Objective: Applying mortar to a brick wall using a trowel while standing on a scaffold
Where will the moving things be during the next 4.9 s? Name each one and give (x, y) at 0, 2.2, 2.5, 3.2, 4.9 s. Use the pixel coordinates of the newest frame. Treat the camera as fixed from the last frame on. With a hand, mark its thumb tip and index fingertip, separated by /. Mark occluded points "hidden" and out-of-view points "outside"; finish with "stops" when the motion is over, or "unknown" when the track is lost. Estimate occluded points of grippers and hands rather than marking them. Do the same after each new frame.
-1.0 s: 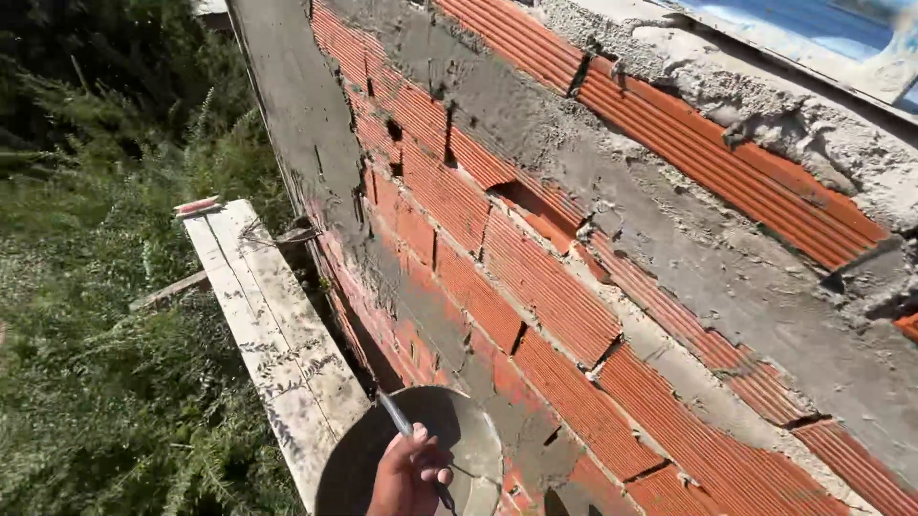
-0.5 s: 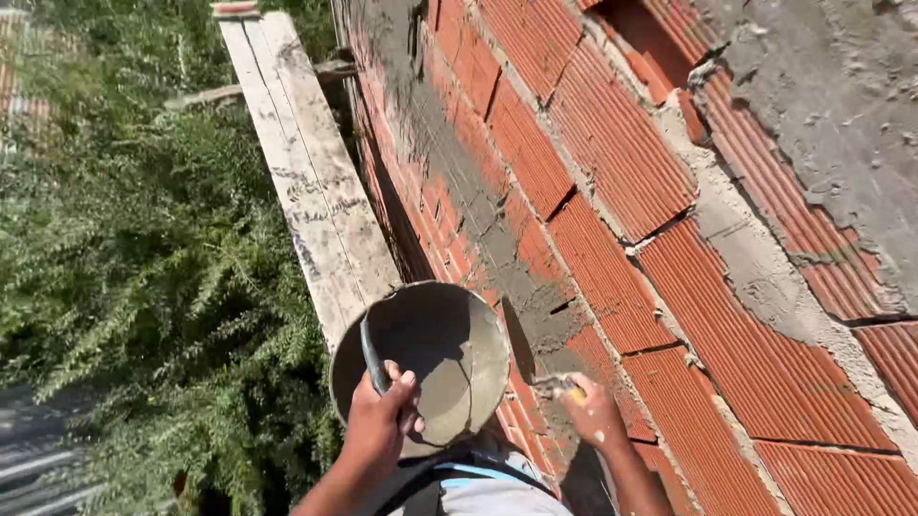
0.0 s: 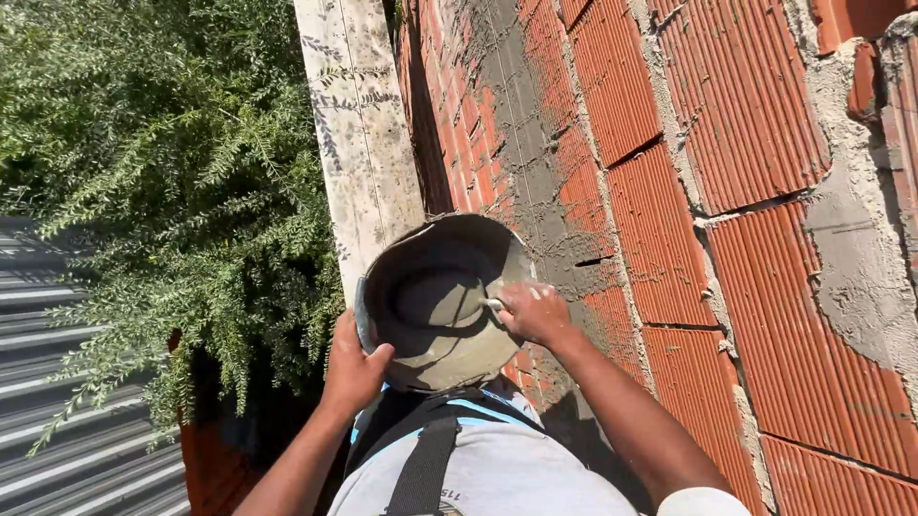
dark mortar bucket with blue handle grip: (445, 304) hidden (459, 403) (487, 456) hidden
steel trowel with yellow handle: (453, 301) (505, 407) (642, 355) (508, 439) outside
right hand: (502, 313)/(503, 299) (555, 431)/(547, 405) (714, 403)/(703, 378) (550, 471)/(550, 448) outside

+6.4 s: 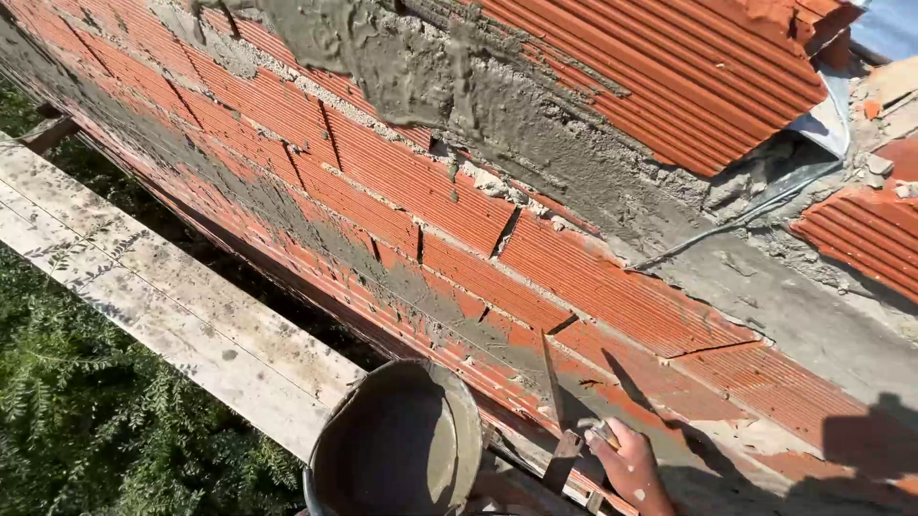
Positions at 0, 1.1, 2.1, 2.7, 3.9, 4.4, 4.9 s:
dark mortar bucket with blue handle grip: (396, 441) (483, 506) outside outside outside outside outside
steel trowel with yellow handle: (556, 393) (602, 436) (648, 450) outside outside outside outside
left hand: (350, 512)/(337, 509) outside outside outside outside outside outside
right hand: (589, 432)/(609, 446) (623, 451)/(624, 446) (684, 488)/(702, 495) (659, 500)/(643, 490) outside outside outside

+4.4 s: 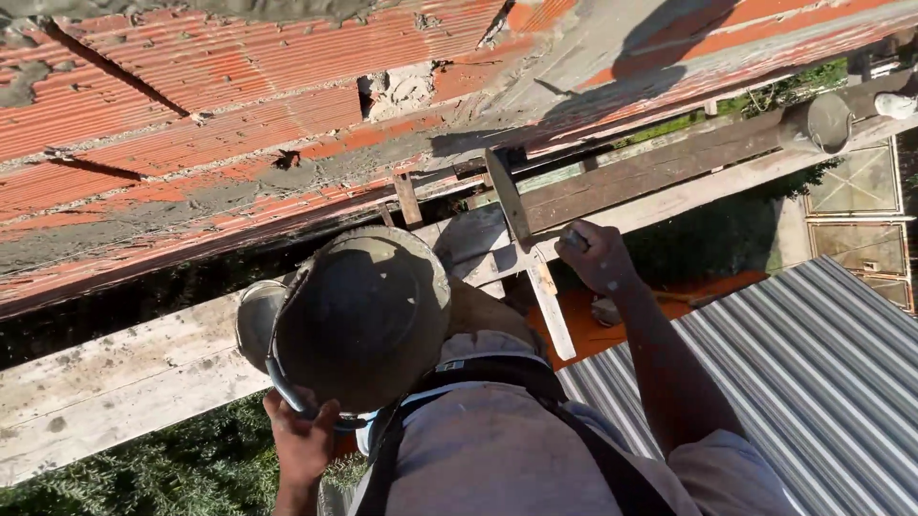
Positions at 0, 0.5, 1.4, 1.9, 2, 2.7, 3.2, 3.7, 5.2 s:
dark mortar bucket with blue handle grip: (359, 320) (381, 317) (454, 286) (491, 274) (501, 281) (504, 266) (522, 272) (530, 263) (517, 289)
steel trowel with yellow handle: (514, 209) (401, 285) (484, 256) (533, 260) (529, 200) (506, 263) (580, 105) (538, 273) (570, 263)
left hand: (336, 407)/(300, 401) (363, 397)/(350, 398) (452, 356)/(432, 351) (484, 341)/(454, 333) (486, 342)/(446, 325) (488, 334)/(468, 325) (515, 326)/(496, 319) (531, 332)/(515, 323) (535, 353)/(515, 349)
right hand: (559, 248)/(580, 256) (449, 261)/(438, 269) (535, 240)/(543, 230) (570, 200)/(561, 191) (595, 151)/(589, 141) (532, 255)/(537, 249) (658, 107)/(657, 93) (574, 254)/(579, 248) (604, 226)/(592, 218)

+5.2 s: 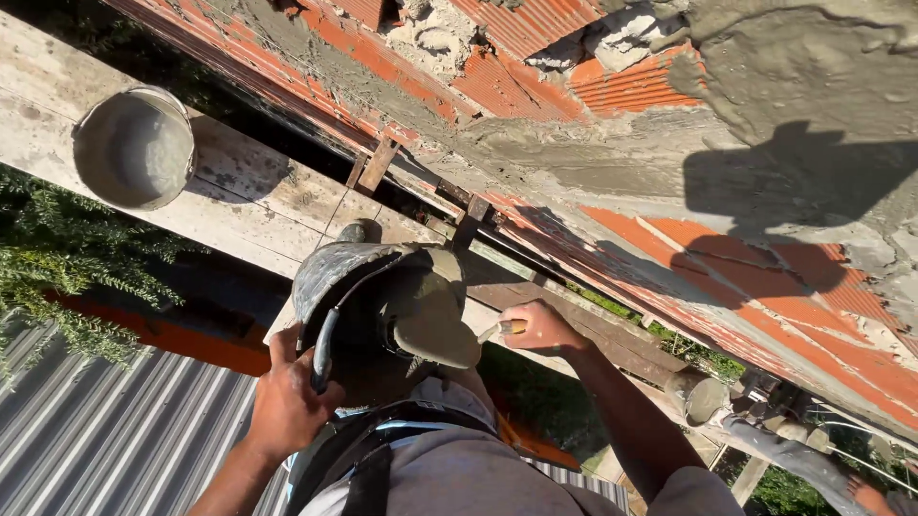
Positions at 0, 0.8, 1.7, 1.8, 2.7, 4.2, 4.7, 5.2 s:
dark mortar bucket with blue handle grip: (379, 318) (422, 320) (433, 317) (440, 319) (432, 316) (433, 308) stops
steel trowel with yellow handle: (448, 338) (433, 319) (519, 338) (445, 336) (712, 377) (465, 299) (793, 318) (437, 290)
left hand: (335, 390)/(324, 369) (368, 372)/(367, 341) (382, 366)/(377, 344) (385, 367)/(383, 342) (385, 354)/(382, 317) (370, 351)/(353, 309) (371, 330)/(358, 298) (373, 338)/(365, 316)
right hand: (502, 335)/(499, 319) (476, 333)/(484, 338) (583, 377)/(590, 370) (492, 353)/(500, 346) (783, 441)/(789, 416) (502, 323)/(506, 313) (736, 348)/(731, 342) (479, 290)/(469, 282)

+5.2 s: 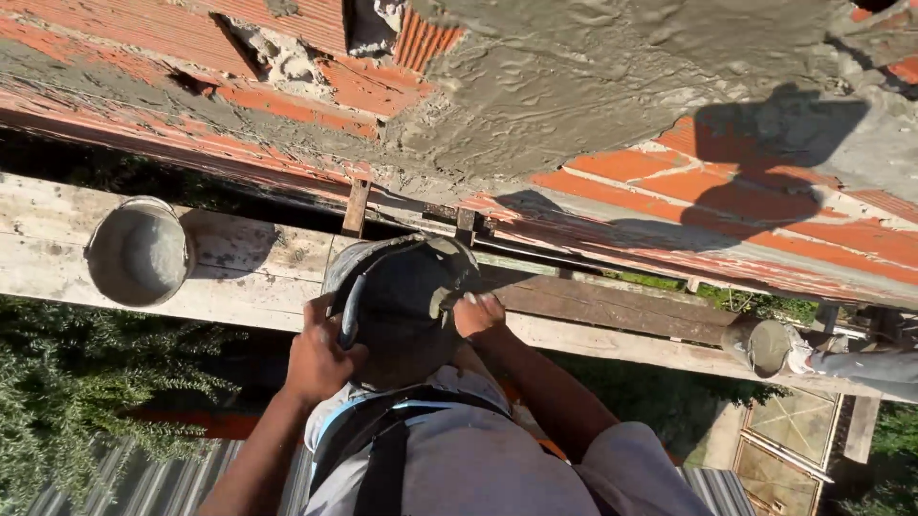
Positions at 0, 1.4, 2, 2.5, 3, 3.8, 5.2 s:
dark mortar bucket with blue handle grip: (402, 308) (263, 297) (411, 318) (477, 344) (468, 388) (485, 350) (489, 357)
steel trowel with yellow handle: (436, 302) (519, 233) (459, 245) (480, 326) (470, 163) (500, 317) (485, 238)
left hand: (356, 349)/(347, 333) (279, 355)/(270, 356) (429, 353)/(425, 357) (492, 381)/(488, 381) (498, 410)/(497, 414) (508, 388)/(507, 389) (515, 394)/(512, 397)
right hand: (476, 291)/(464, 286) (555, 235)/(566, 230) (503, 241)/(503, 231) (497, 295)/(489, 289) (491, 187)/(496, 183) (516, 291)/(511, 288) (524, 238)/(525, 232)

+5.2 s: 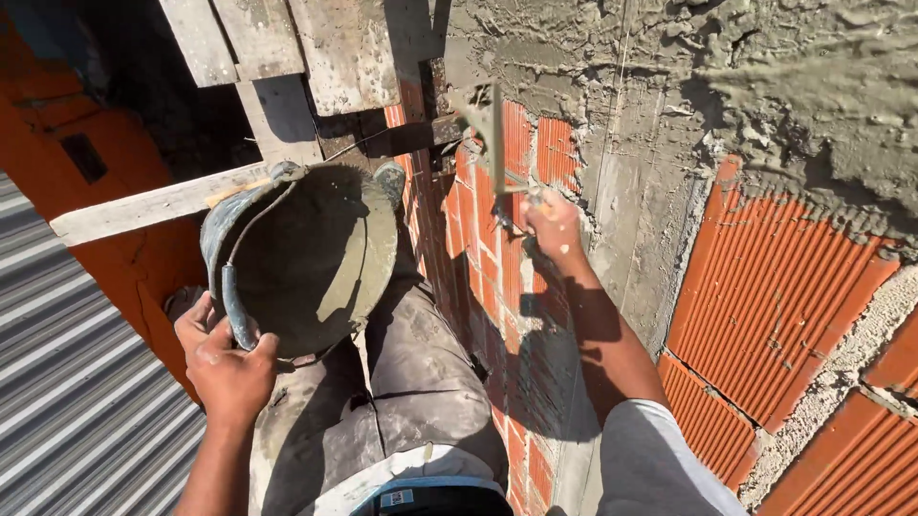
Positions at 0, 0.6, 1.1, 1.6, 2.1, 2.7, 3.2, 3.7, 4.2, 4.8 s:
dark mortar bucket with blue handle grip: (301, 262) (322, 316) (351, 317) (370, 326) (315, 268) (265, 235) (295, 242) (237, 266) (340, 329) (366, 357)
steel trowel with yellow handle: (498, 155) (358, 293) (521, 201) (404, 300) (388, 234) (458, 165) (331, 224) (521, 161) (373, 318) (482, 291)
left hand: (263, 345)/(252, 343) (277, 422)/(269, 418) (303, 391)/(298, 389) (339, 399)/(330, 388) (274, 345)/(275, 346) (238, 323)/(235, 327) (243, 326)/(235, 328) (205, 336)/(199, 338) (292, 434)/(285, 438) (308, 425)/(303, 419)
right hand: (530, 219)/(531, 215) (415, 313)/(421, 305) (577, 278)/(577, 279) (455, 314)/(462, 301) (443, 244)/(449, 237) (483, 217)/(495, 222) (397, 241)/(402, 230) (529, 170)/(532, 178) (410, 329)/(410, 300) (546, 331)/(541, 315)

